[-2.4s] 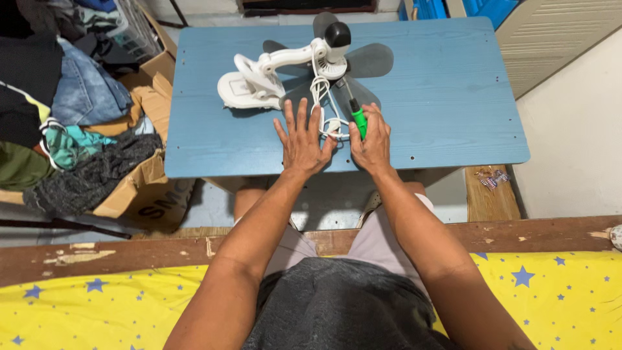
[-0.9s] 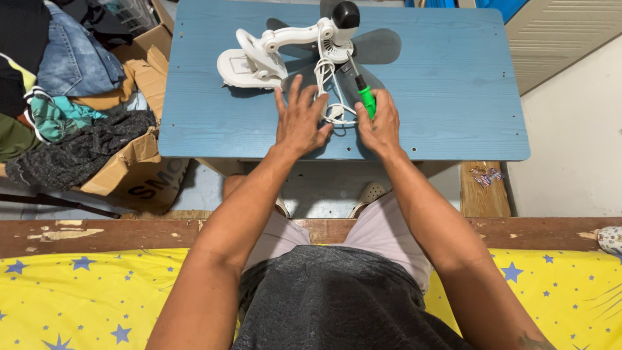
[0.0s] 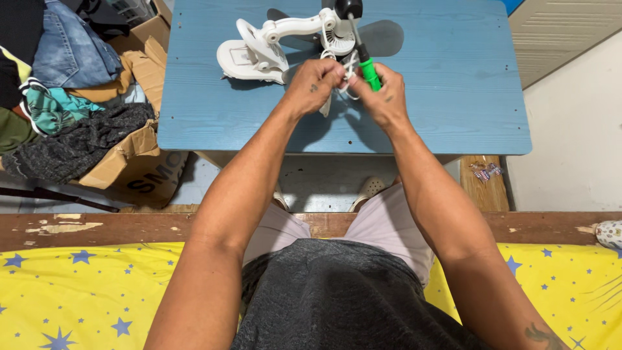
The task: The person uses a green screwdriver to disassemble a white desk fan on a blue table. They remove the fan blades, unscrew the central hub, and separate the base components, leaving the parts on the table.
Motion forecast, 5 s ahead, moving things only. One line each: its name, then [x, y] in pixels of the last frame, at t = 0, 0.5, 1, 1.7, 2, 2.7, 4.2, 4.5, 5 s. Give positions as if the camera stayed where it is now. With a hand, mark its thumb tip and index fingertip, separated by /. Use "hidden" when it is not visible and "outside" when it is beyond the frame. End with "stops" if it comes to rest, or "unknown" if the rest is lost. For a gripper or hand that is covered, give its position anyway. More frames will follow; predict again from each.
green-handled screwdriver: [367, 68] [403, 63] [345, 93] [364, 62] [377, 65] [369, 57] [368, 69] [374, 57] [367, 54]
white power cord with switch: [342, 78] [334, 89] [331, 102] [342, 86] [347, 96] [339, 105] [341, 106] [341, 103] [340, 95]
left hand: [342, 70]/[344, 78] [324, 83]/[327, 77] [314, 100]/[307, 86] [329, 67]/[329, 67] [320, 77]/[316, 71] [339, 66]/[341, 66] [342, 64]/[345, 63] [341, 70]/[345, 63] [339, 31]/[342, 27]
right hand: [349, 79]/[357, 79] [386, 73]/[389, 69] [337, 110]/[338, 107] [348, 71]/[349, 73] [368, 78]/[366, 76] [350, 64]/[354, 68] [365, 86]/[356, 75] [356, 66]/[364, 72] [348, 66]/[353, 62]

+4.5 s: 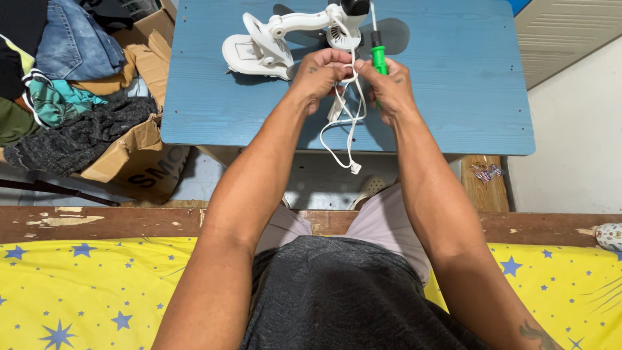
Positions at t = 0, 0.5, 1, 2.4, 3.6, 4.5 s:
green-handled screwdriver: [378, 56] [371, 53] [414, 33] [365, 67] [397, 57] [457, 51]
white power cord with switch: [344, 102] [343, 94] [354, 88] [336, 105] [354, 87] [377, 65]
left hand: [344, 70]/[349, 62] [343, 30]/[346, 25] [346, 48]/[339, 40] [327, 36]/[328, 47] [341, 48]/[320, 52] [350, 89]/[347, 82]
right hand: [359, 65]/[367, 72] [352, 65]/[356, 61] [388, 38]/[396, 36] [345, 83]/[353, 79] [377, 66]/[383, 56] [433, 46]/[447, 41]

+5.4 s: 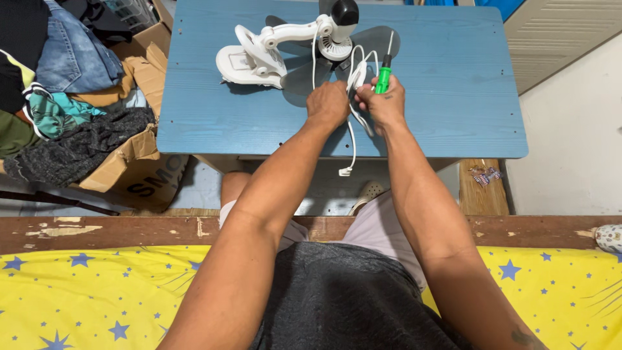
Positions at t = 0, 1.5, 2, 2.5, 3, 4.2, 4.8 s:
green-handled screwdriver: [384, 76] [398, 84] [413, 103] stops
white clip-on desk fan: [295, 37] [295, 37] [295, 37] [295, 37] [301, 34] [281, 32] [280, 30]
white power cord with switch: [358, 86] [370, 72] [346, 66] [346, 83] [358, 79] [336, 100] [336, 100]
translucent gray fan blade: [362, 86] [362, 86] [362, 86] [362, 86] [362, 86] [347, 85] [338, 91]
left hand: [345, 100]/[343, 91] [331, 80]/[325, 65] [330, 59]/[328, 59] [296, 68]/[275, 9] [315, 43]/[309, 29] [322, 58]/[331, 33] [323, 59]/[337, 38]
right hand: [359, 91]/[372, 80] [394, 91]/[401, 89] [364, 89]/[360, 61] [365, 89]/[361, 81] [373, 87]/[379, 84] [358, 84]/[355, 82] [334, 71]/[341, 82]

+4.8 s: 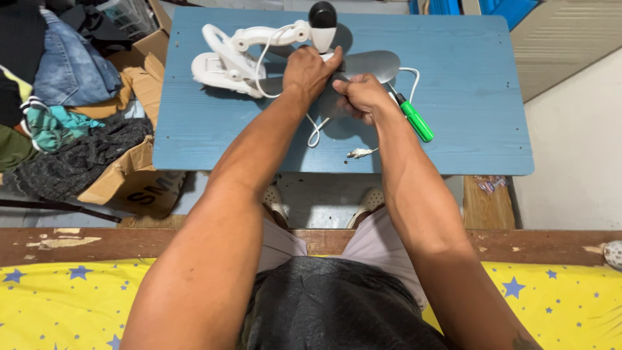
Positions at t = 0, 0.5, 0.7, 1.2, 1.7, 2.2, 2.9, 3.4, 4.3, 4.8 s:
white clip-on desk fan: [280, 39] [292, 39] [298, 38] [305, 26] [307, 25] [266, 14] [271, 20] [283, 24] [279, 16] [286, 12]
translucent gray fan blade: [336, 101] [344, 102] [349, 102] [346, 99] [344, 97] [344, 108] [317, 125] stops
translucent gray fan blade: [374, 66] [374, 66] [374, 66] [374, 66] [374, 66] [374, 66] [347, 81] [338, 101] [319, 101] [312, 97]
left hand: [324, 68]/[338, 47] [329, 70]/[350, 52] [347, 70]/[326, 53] [360, 75]/[326, 53] [358, 78]/[327, 54] [323, 61]/[296, 51] [324, 72]/[297, 53] [313, 81]/[309, 58] [329, 64]/[297, 39] [325, 67]/[303, 48]
right hand: [333, 80]/[341, 91] [342, 90]/[350, 102] [346, 89]/[351, 101] [348, 89]/[354, 103] [348, 92]/[357, 105] [349, 101]/[353, 112] [366, 98]/[369, 80] [350, 95]/[356, 86] [315, 80]/[323, 89] [311, 76]/[323, 91]

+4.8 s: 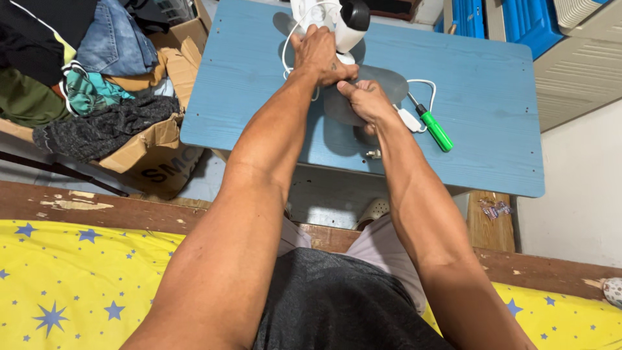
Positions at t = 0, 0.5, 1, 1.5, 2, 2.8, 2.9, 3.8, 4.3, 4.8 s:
white clip-on desk fan: [326, 17] [330, 18] [333, 20] [320, 12] [329, 17] [323, 40] [326, 41] [322, 47] [320, 40] [322, 40]
translucent gray fan blade: [343, 104] [347, 106] [351, 110] [366, 123] [384, 134] stops
translucent gray fan blade: [386, 84] [386, 84] [386, 84] [386, 84] [386, 84] [370, 109] [374, 111] [413, 94] [411, 85] [405, 88]
left hand: [353, 74]/[334, 52] [360, 75]/[341, 51] [362, 80]/[348, 56] [347, 64]/[327, 42] [336, 69]/[325, 30] [366, 4]/[357, 7] [356, 30]/[352, 15] [359, 78]/[388, 29] [365, 58]/[396, 26] [402, 52]/[364, 35]
right hand: [338, 82]/[348, 98] [349, 86]/[355, 102] [346, 87]/[353, 101] [349, 106]/[351, 109] [342, 111]/[356, 63] [352, 89]/[342, 80] [357, 86]/[350, 85] [395, 90]/[394, 87] [388, 76]/[388, 81] [384, 73]/[384, 79]

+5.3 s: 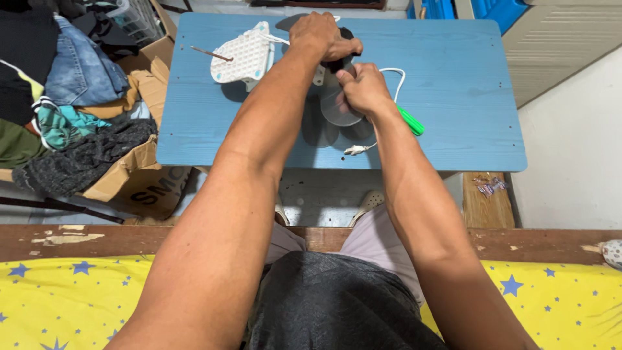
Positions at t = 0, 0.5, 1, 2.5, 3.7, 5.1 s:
white clip-on desk fan: [284, 51] [284, 50] [286, 51] [291, 58] [279, 63] [284, 60]
translucent gray fan blade: [341, 98] [343, 97] [348, 100] [343, 111] [331, 117] [304, 126]
left hand: [361, 49]/[326, 33] [358, 49]/[327, 35] [363, 52]/[328, 37] [326, 83]/[364, 46] [335, 76]/[334, 32] [278, 18]/[276, 12]
right hand: [338, 71]/[342, 85] [341, 74]/[347, 89] [349, 77]/[355, 92] [350, 84]/[360, 94] [346, 103]/[346, 102] [310, 106]/[308, 100]

